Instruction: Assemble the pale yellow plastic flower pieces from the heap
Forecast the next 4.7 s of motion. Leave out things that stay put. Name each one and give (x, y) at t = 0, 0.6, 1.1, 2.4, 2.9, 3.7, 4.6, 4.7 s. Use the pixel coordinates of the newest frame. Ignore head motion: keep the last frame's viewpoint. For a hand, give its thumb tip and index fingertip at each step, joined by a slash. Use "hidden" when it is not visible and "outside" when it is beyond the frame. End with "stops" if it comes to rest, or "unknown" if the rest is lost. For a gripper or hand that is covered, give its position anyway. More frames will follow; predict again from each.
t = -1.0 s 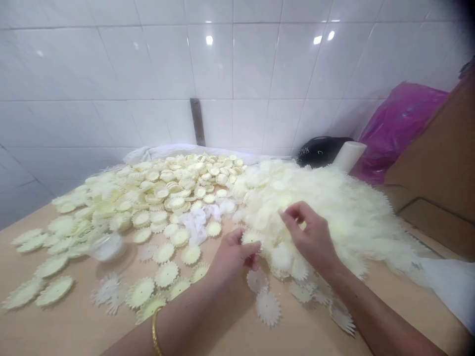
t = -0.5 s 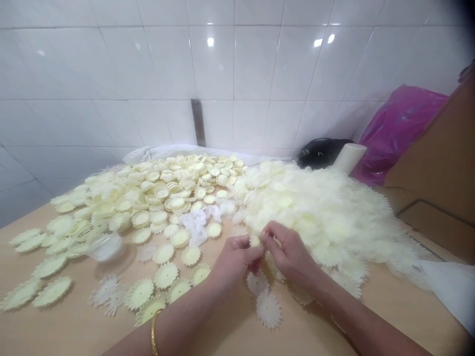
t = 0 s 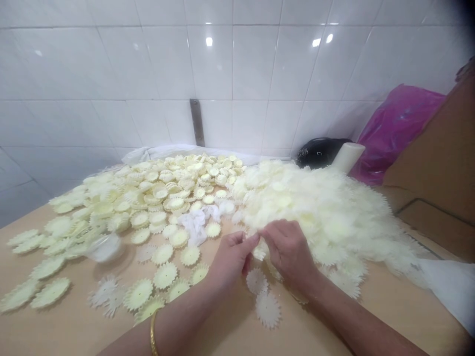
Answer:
pale yellow stack of flower pieces: (259, 247) (248, 241) (259, 243) (254, 238) (241, 229) (252, 235) stops
left hand: (258, 236)/(245, 255) (259, 242)/(251, 241) (264, 239)/(254, 256) (257, 231)/(251, 240) (242, 225)/(239, 231) (261, 243)/(245, 247) (255, 234)/(249, 242) (255, 235)/(247, 246)
right hand: (264, 232)/(269, 247) (268, 230)/(274, 246) (263, 232)/(272, 248) (276, 222)/(281, 235) (283, 228)/(283, 240) (260, 241)/(255, 235) (269, 229)/(278, 239) (270, 225)/(276, 239)

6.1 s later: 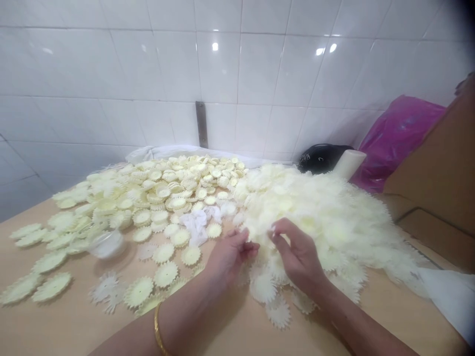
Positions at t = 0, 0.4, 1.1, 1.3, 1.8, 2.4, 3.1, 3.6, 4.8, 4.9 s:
pale yellow stack of flower pieces: (251, 237) (244, 234) (258, 247) (262, 244) (258, 248) (254, 246) (239, 228) (261, 239) stops
left hand: (249, 230)/(242, 235) (254, 235)/(250, 239) (261, 234)/(259, 246) (262, 237)/(257, 241) (262, 243)/(251, 243) (254, 236)/(245, 239) (239, 223)/(231, 229) (251, 225)/(257, 240) (260, 237)/(258, 247) (258, 236)/(257, 246)
right hand: (278, 234)/(277, 241) (268, 238)/(272, 244) (259, 249)/(266, 250) (265, 236)/(270, 245) (265, 242)/(255, 239) (267, 244)/(257, 231) (262, 254)/(268, 270) (261, 241)/(273, 248) (266, 230)/(279, 247) (265, 230)/(274, 246)

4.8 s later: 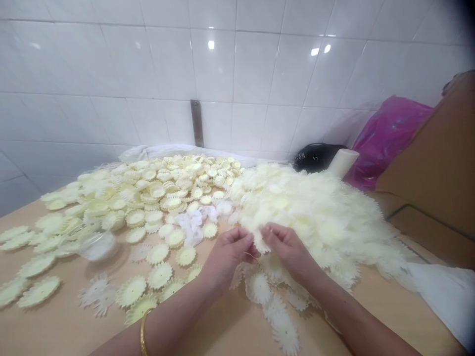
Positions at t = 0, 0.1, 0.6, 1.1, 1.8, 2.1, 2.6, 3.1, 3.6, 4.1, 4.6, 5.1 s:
pale yellow stack of flower pieces: (194, 273) (194, 273) (194, 273) (194, 273) (194, 273) (194, 273) (194, 273) (194, 273) (194, 273) (194, 273) (194, 273) (198, 283)
left hand: (254, 236)/(253, 246) (253, 235)/(252, 245) (266, 248)/(260, 247) (259, 241)/(254, 246) (255, 239)/(251, 237) (261, 240)/(254, 237) (259, 244)/(251, 251) (263, 243)/(264, 242) (250, 238)/(247, 244) (250, 235)/(251, 234) (212, 220)/(209, 229) (199, 284)/(201, 279)
right hand: (261, 229)/(273, 246) (259, 229)/(269, 245) (256, 237)/(275, 249) (261, 233)/(265, 248) (267, 230)/(272, 237) (267, 229)/(272, 239) (258, 237)/(266, 250) (261, 231)/(270, 254) (264, 225)/(278, 247) (278, 218)/(281, 220) (264, 239)/(264, 238) (262, 242)/(264, 245)

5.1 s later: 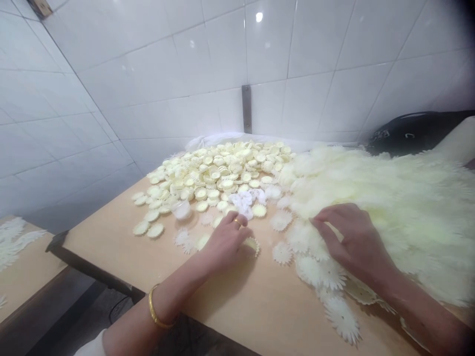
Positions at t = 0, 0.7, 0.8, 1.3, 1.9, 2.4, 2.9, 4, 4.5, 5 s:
pale yellow stack of flower pieces: (250, 246) (313, 222) (312, 220) (310, 218) (306, 218) (317, 221) (316, 223) (310, 216) (315, 221) (313, 223)
left hand: (251, 247)/(252, 244) (317, 219)/(306, 227) (315, 216)/(303, 226) (317, 211)/(301, 225) (305, 230)/(313, 222) (310, 230)/(313, 234) (320, 225)/(314, 226) (310, 216)/(297, 224) (312, 206)/(308, 223) (317, 228)/(305, 231)
right hand: (316, 223)/(318, 227) (332, 204)/(323, 215) (329, 205)/(322, 216) (310, 223)/(314, 217) (319, 222)/(312, 227) (329, 206)/(331, 219) (324, 207)/(328, 222) (312, 221)/(319, 218) (317, 215)/(326, 220) (324, 215)/(327, 221)

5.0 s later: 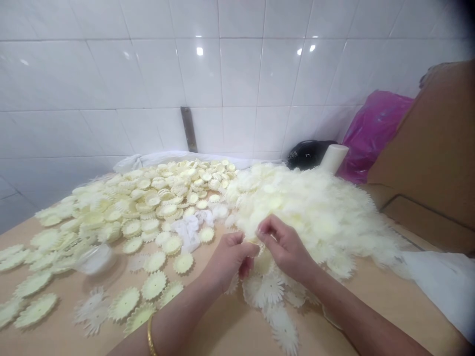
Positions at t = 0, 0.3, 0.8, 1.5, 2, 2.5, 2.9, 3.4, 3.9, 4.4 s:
pale yellow stack of flower pieces: (254, 244) (250, 241) (251, 236) (258, 232) (255, 235) (256, 251) (252, 247) (253, 236) (249, 231) (249, 232)
left hand: (258, 248)/(249, 253) (255, 243)/(245, 246) (252, 236)/(250, 246) (257, 233)/(253, 246) (247, 227)/(251, 239) (259, 253)/(257, 248) (249, 242)/(246, 250) (253, 235)/(248, 230) (249, 233)/(249, 227) (252, 238)/(244, 244)
right hand: (262, 234)/(264, 240) (262, 240)/(260, 242) (255, 238)/(259, 234) (265, 214)/(267, 232) (260, 232)/(264, 234) (259, 246)/(262, 248) (261, 241)/(259, 249) (259, 235)/(258, 238) (256, 233)/(263, 244) (256, 233)/(254, 229)

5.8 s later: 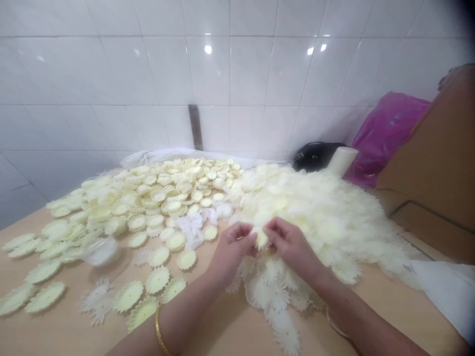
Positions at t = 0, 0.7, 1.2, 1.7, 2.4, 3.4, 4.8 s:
pale yellow stack of flower pieces: (260, 238) (250, 233) (254, 237) (254, 242) (252, 250) (256, 250) (242, 238)
left hand: (258, 235)/(255, 235) (249, 236)/(250, 221) (257, 244)/(258, 227) (260, 239)/(260, 237) (259, 250)/(255, 247) (266, 254)/(260, 247) (251, 244)/(239, 232)
right hand: (263, 229)/(267, 239) (264, 244)/(254, 242) (260, 240)/(259, 243) (262, 238)/(260, 245) (263, 242)/(267, 249) (265, 241)/(262, 249) (292, 207)/(295, 218)

